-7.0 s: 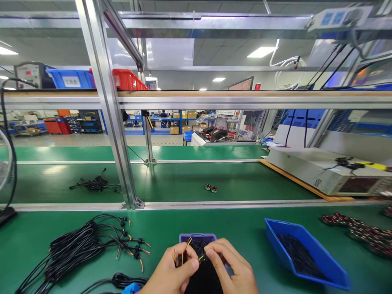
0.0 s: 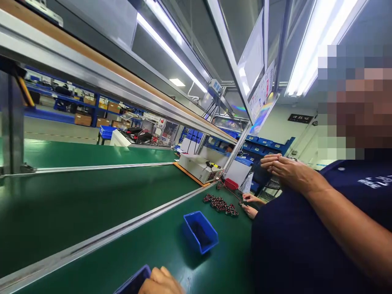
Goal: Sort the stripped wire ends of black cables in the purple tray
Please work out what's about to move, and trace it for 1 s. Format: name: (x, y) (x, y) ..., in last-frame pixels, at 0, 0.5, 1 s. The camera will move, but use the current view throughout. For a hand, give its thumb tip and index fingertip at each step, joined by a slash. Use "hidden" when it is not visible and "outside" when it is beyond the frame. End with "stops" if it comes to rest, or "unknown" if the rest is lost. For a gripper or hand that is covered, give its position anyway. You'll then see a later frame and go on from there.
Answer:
right hand: (222, 193)/(216, 191) (292, 143)/(273, 169) outside

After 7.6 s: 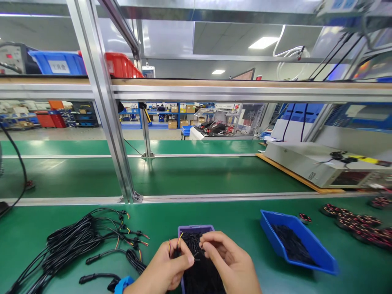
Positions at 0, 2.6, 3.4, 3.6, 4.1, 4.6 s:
black cable with stripped colored wire ends: (176, 252) (177, 251) (175, 246) (174, 243) (170, 243) (173, 248)
left hand: (198, 250)/(187, 257) (170, 270)/(188, 250) (194, 250)/(186, 253) (192, 243)/(186, 245) (185, 245)/(180, 249) (193, 249)/(185, 257)
right hand: (204, 240)/(199, 240) (205, 252)/(201, 254) (198, 243)/(197, 245) (201, 248)/(195, 250) (199, 235)/(198, 249) (196, 237)/(194, 252)

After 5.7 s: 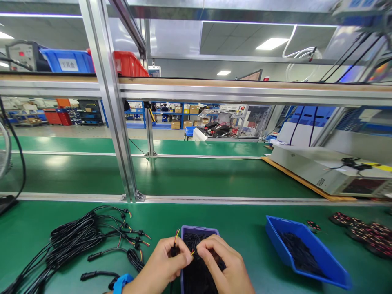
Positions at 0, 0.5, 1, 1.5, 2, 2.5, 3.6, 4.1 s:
left hand: (196, 248)/(187, 259) (195, 247)/(188, 258) (196, 249)/(186, 259) (197, 250)/(186, 260) (197, 250)/(186, 260) (196, 250)/(186, 259) (194, 248)/(186, 258) (193, 255)/(187, 249)
right hand: (200, 243)/(198, 257) (196, 245)/(195, 258) (201, 242)/(196, 247) (201, 246)/(197, 253) (197, 250)/(194, 254) (199, 245)/(195, 256) (198, 246)/(194, 258) (192, 251)/(190, 259)

